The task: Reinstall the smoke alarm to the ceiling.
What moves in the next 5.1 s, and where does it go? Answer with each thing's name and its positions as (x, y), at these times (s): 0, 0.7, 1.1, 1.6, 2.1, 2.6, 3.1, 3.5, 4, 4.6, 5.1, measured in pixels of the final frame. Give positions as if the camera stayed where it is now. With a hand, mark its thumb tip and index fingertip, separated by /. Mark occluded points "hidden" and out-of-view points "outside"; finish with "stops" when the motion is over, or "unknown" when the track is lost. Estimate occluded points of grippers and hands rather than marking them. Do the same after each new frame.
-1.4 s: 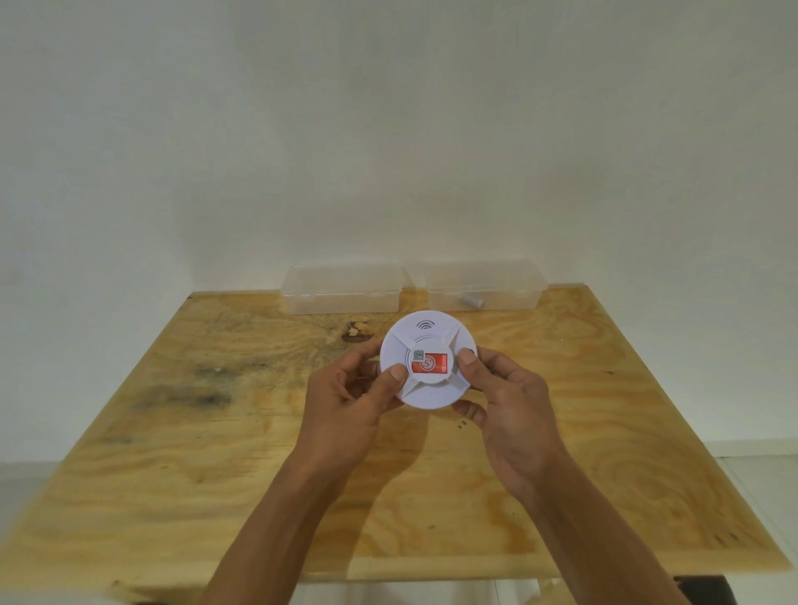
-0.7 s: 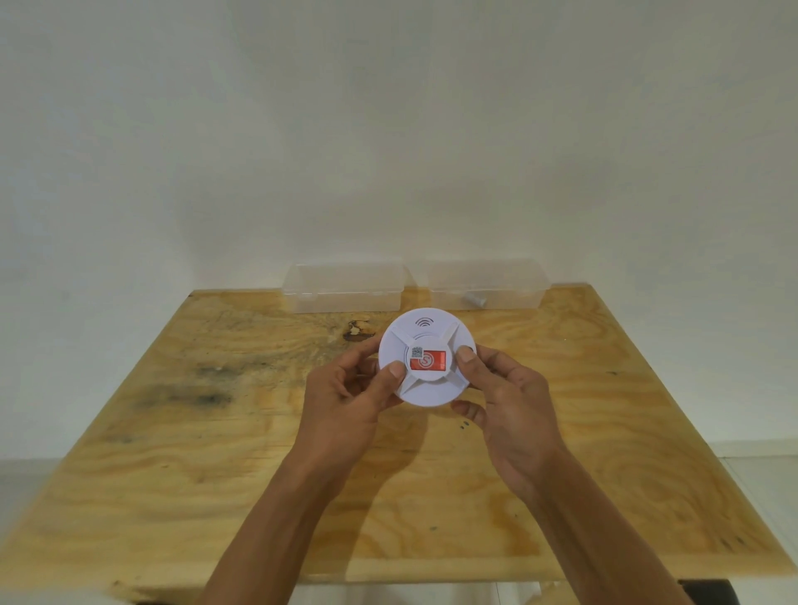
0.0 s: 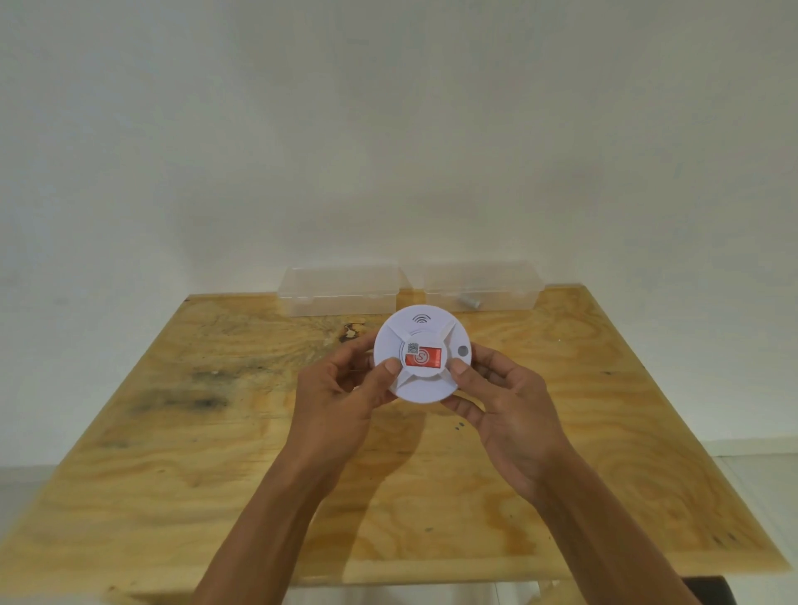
round white smoke alarm: (423, 353) (432, 344) (434, 341) (436, 340) (437, 339) (423, 327) (407, 280) (408, 92) outside hidden hidden
left hand: (396, 363)/(393, 334) (405, 353)/(403, 323) (405, 351)/(403, 321) (406, 347)/(404, 321) (407, 348)/(404, 319) (394, 334)/(392, 307) (379, 288)/(375, 272) (364, 99)/(357, 101) outside unknown
right hand: (455, 365)/(448, 347) (465, 357)/(459, 339) (465, 355)/(460, 336) (467, 354)/(462, 337) (469, 354)/(464, 335) (450, 338)/(456, 298) (433, 284)/(435, 254) (453, 87)/(450, 40) outside unknown

